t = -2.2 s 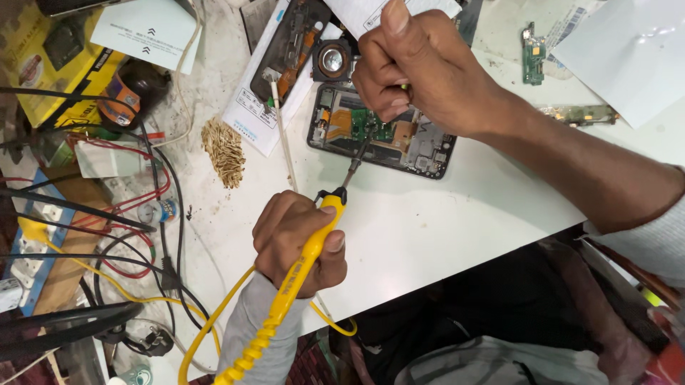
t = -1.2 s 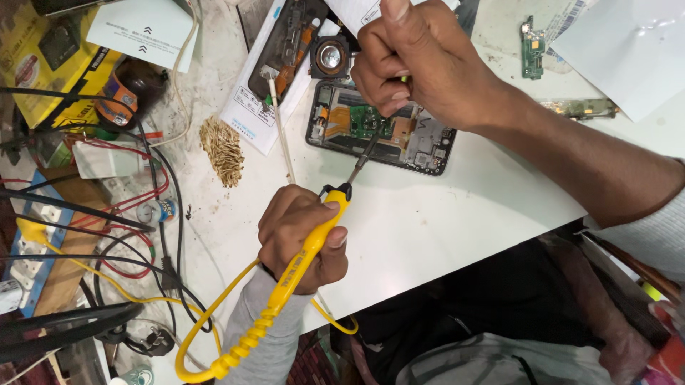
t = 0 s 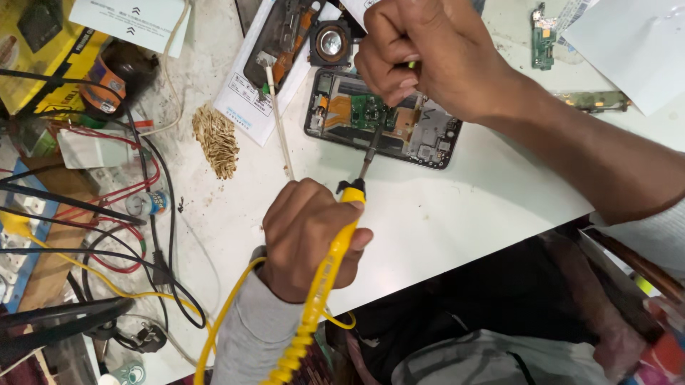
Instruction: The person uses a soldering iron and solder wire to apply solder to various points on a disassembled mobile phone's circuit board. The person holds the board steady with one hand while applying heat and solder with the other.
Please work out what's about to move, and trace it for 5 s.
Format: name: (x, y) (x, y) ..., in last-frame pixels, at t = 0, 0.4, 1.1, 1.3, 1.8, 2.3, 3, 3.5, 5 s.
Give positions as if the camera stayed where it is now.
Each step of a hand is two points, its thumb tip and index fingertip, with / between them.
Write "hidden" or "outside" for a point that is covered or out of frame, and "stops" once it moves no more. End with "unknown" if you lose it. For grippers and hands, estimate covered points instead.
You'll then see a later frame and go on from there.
yellow soldering iron: (336, 251) (346, 255) (265, 209) (243, 215) (278, 218) (287, 226) (332, 246) (283, 224) (357, 257)
thin green and black hand tool: (412, 64) (407, 64) (406, 64) (405, 62) (405, 64) (402, 64) (399, 64) (400, 59) (398, 50)
left hand: (371, 221)/(353, 204) (386, 233)/(362, 210) (296, 189)/(287, 172) (277, 195)/(271, 179) (312, 195)/(299, 180) (323, 204)/(306, 184) (366, 222)/(342, 207) (309, 196)/(293, 178) (363, 264)/(362, 248)
right hand: outside/(421, 55) outside/(415, 56) outside/(411, 55) outside/(415, 55) outside/(412, 56) outside/(416, 61) outside/(406, 58) outside/(408, 55) outside/(422, 92)

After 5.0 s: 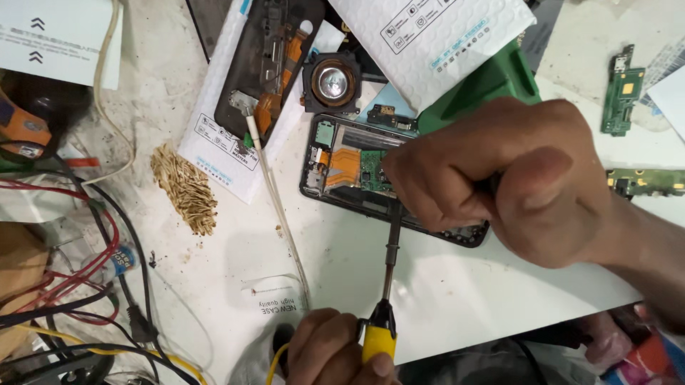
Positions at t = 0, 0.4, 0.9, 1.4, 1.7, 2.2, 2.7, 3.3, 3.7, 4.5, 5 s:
yellow soldering iron: (379, 344) (370, 349) (372, 349) (368, 348) (368, 349) (370, 344) (371, 342) (373, 346) (375, 345) (370, 354) (358, 346)
thin green and black hand tool: (495, 184) (493, 178) (497, 179) (495, 179) (497, 178) (499, 179) (501, 179) (498, 180) (500, 178) (499, 177) (503, 169)
left hand: (386, 352)/(385, 336) (376, 365)/(383, 346) (373, 364)/(379, 348) (373, 363)/(376, 348) (370, 362)/(371, 345) (378, 364)/(373, 341) (379, 362)/(371, 342) (378, 361)/(379, 337) (382, 359)/(386, 331) (374, 369)/(384, 339) (366, 360)/(356, 345)
right hand: (550, 177)/(508, 213) (546, 165)/(501, 213) (546, 168)/(502, 220) (538, 165)/(497, 221) (539, 166)/(502, 218) (544, 175)/(492, 228) (552, 172)/(501, 222) (546, 168)/(501, 224) (539, 166)/(506, 221) (534, 163)/(504, 217) (553, 159)/(515, 206)

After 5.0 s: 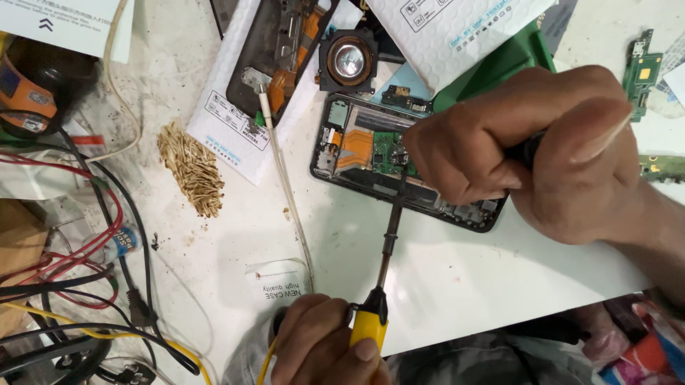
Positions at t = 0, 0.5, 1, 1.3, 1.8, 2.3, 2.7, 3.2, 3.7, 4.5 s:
yellow soldering iron: (367, 330) (368, 322) (376, 323) (380, 323) (380, 323) (395, 325) (394, 325) (388, 323) (367, 313) (324, 329)
thin green and black hand tool: (528, 149) (526, 149) (524, 149) (528, 149) (526, 150) (522, 150) (522, 151) (524, 151) (521, 151) (543, 158)
left hand: (374, 345)/(367, 329) (380, 360)/(368, 322) (395, 361)/(385, 321) (393, 364)/(382, 325) (393, 358)/(380, 320) (406, 352)/(399, 322) (405, 352)/(399, 323) (400, 360)/(393, 324) (381, 343)/(365, 316) (330, 317)/(322, 307)
right hand: (594, 133)/(533, 190) (594, 131)/(537, 191) (586, 130)/(527, 192) (593, 127)/(532, 191) (594, 135)/(531, 190) (588, 129)/(529, 183) (590, 131)/(530, 183) (586, 137)/(529, 185) (597, 131)/(534, 180) (669, 160)/(548, 175)

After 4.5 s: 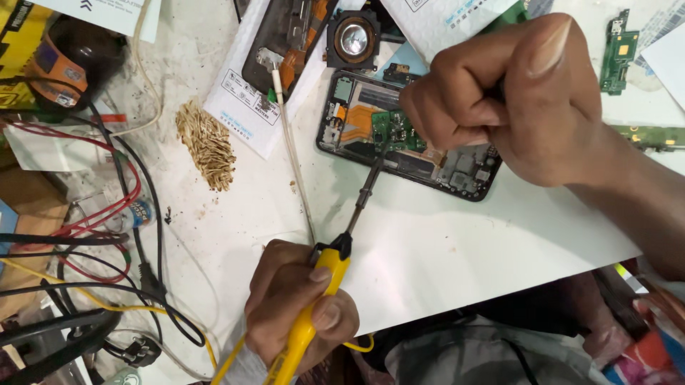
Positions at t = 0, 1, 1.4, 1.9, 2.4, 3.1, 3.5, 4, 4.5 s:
yellow soldering iron: (321, 291) (304, 281) (266, 263) (302, 285) (301, 288) (294, 288) (297, 283) (300, 287) (176, 338)
thin green and black hand tool: (498, 91) (494, 89) (495, 91) (492, 89) (489, 90) (490, 92) (491, 91) (500, 89) (511, 108)
small green circuit board: (396, 130) (396, 130) (396, 130) (396, 134) (395, 135) (396, 135) (397, 134) (412, 130) (412, 130)
left hand: (326, 282)/(320, 269) (319, 269)/(304, 247) (283, 245)/(273, 225) (318, 265)/(309, 246) (324, 271)/(307, 248) (315, 266)/(304, 243) (322, 262)/(310, 240) (326, 253)/(311, 238) (189, 317)/(181, 268)
right hand: (562, 44)/(511, 125) (558, 52)/(508, 125) (560, 52)/(509, 125) (554, 50)/(506, 123) (552, 50)/(503, 124) (556, 56)/(505, 124) (547, 62)/(504, 126) (561, 55)/(507, 116) outside/(518, 81)

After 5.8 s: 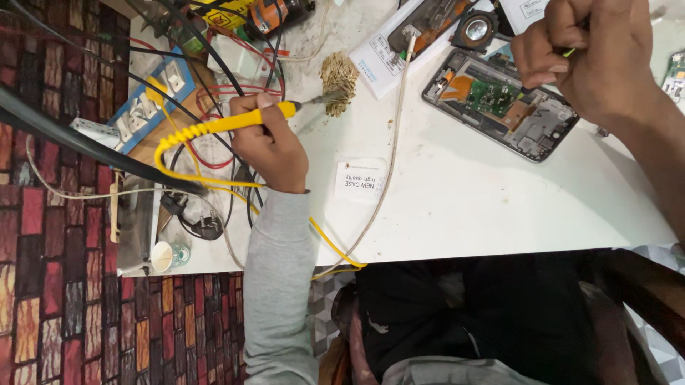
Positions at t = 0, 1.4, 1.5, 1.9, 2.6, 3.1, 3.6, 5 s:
yellow soldering iron: (253, 118) (345, 146) (352, 147) (351, 147) (351, 145) (349, 143) (358, 149) (363, 157)
thin green and black hand tool: (569, 51) (551, 47) (547, 46) (543, 48) stops
left hand: (264, 95)/(272, 105) (368, 138)/(362, 125) (376, 136)/(368, 126) (377, 140)/(365, 126) (375, 136)/(367, 125) (372, 132)/(365, 124) (384, 139)/(375, 129) (390, 144)/(384, 132)
right hand: outside/(579, 47) outside/(558, 54) outside/(555, 51) outside/(552, 56) stops

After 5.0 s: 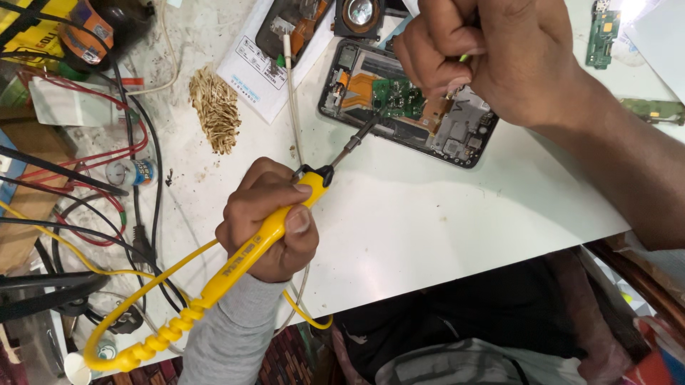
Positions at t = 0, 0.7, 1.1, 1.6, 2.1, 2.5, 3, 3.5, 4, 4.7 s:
yellow soldering iron: (274, 226) (273, 226) (272, 224) (272, 224) (267, 225) (266, 220) (259, 225) (258, 222) (256, 224) (228, 223)
left hand: (305, 199)/(293, 183) (307, 205)/(287, 184) (303, 202)/(286, 184) (304, 202)/(287, 183) (300, 201)/(281, 182) (300, 200)/(282, 181) (290, 199)/(275, 186) (289, 197)/(277, 181) (289, 199)/(279, 183) (251, 204)/(246, 187)
right hand: outside/(474, 55) outside/(474, 50) outside/(477, 50) outside/(476, 50) outside/(475, 51) outside/(477, 50) outside/(476, 51) outside/(477, 53) outside/(476, 54) (432, 13)/(467, 55)

